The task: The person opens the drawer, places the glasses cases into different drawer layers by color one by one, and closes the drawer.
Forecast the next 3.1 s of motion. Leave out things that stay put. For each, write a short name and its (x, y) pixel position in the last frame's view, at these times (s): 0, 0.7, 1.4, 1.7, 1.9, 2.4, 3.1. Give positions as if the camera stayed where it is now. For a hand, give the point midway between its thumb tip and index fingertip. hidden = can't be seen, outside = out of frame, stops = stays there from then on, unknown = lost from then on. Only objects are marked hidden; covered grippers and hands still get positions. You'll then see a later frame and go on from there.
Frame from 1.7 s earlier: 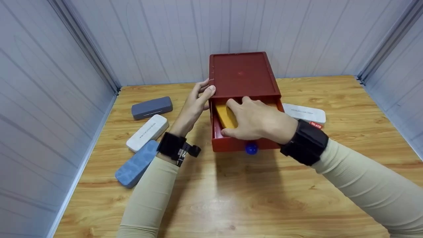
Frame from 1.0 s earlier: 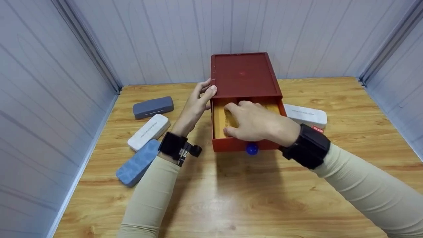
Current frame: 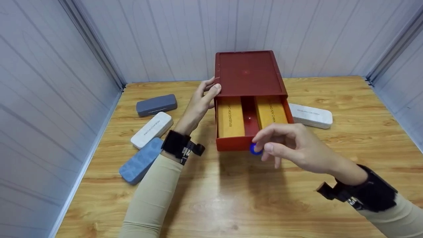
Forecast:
red drawer with blue knob: (253, 141) (253, 141) (254, 135) (254, 133) (254, 133) (253, 130) (252, 120)
right hand: (257, 145) (257, 159) (250, 146) (249, 144) (249, 144) (249, 141) (247, 129)

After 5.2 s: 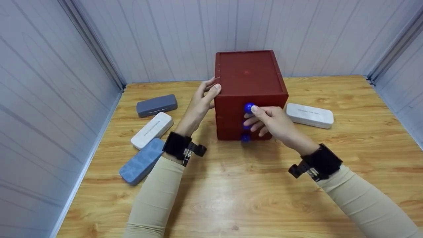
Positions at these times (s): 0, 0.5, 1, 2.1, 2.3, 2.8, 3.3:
left hand: (215, 81) (215, 80) (220, 90) stops
right hand: (246, 112) (246, 111) (250, 118) (243, 125) stops

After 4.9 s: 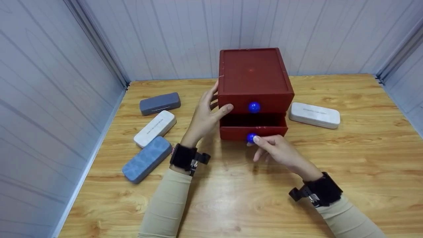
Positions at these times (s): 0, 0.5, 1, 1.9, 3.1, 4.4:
red drawer with blue knob: (253, 134) (254, 139) (254, 143) (255, 151) (256, 161) (257, 165)
right hand: (249, 141) (250, 148) (250, 153) (252, 161) (252, 171) (267, 186)

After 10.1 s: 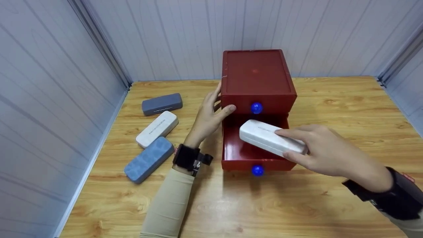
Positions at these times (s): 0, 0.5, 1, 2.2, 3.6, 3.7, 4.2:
white glasses case: (273, 139) (265, 134) (267, 131) (271, 135) (274, 136) stops
right hand: (277, 143) (266, 135) (269, 134) (264, 138) (283, 103) (287, 97) (297, 87)

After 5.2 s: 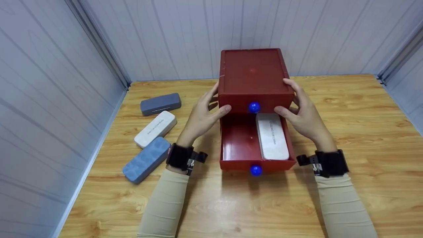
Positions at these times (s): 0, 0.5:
left hand: (223, 92) (210, 94)

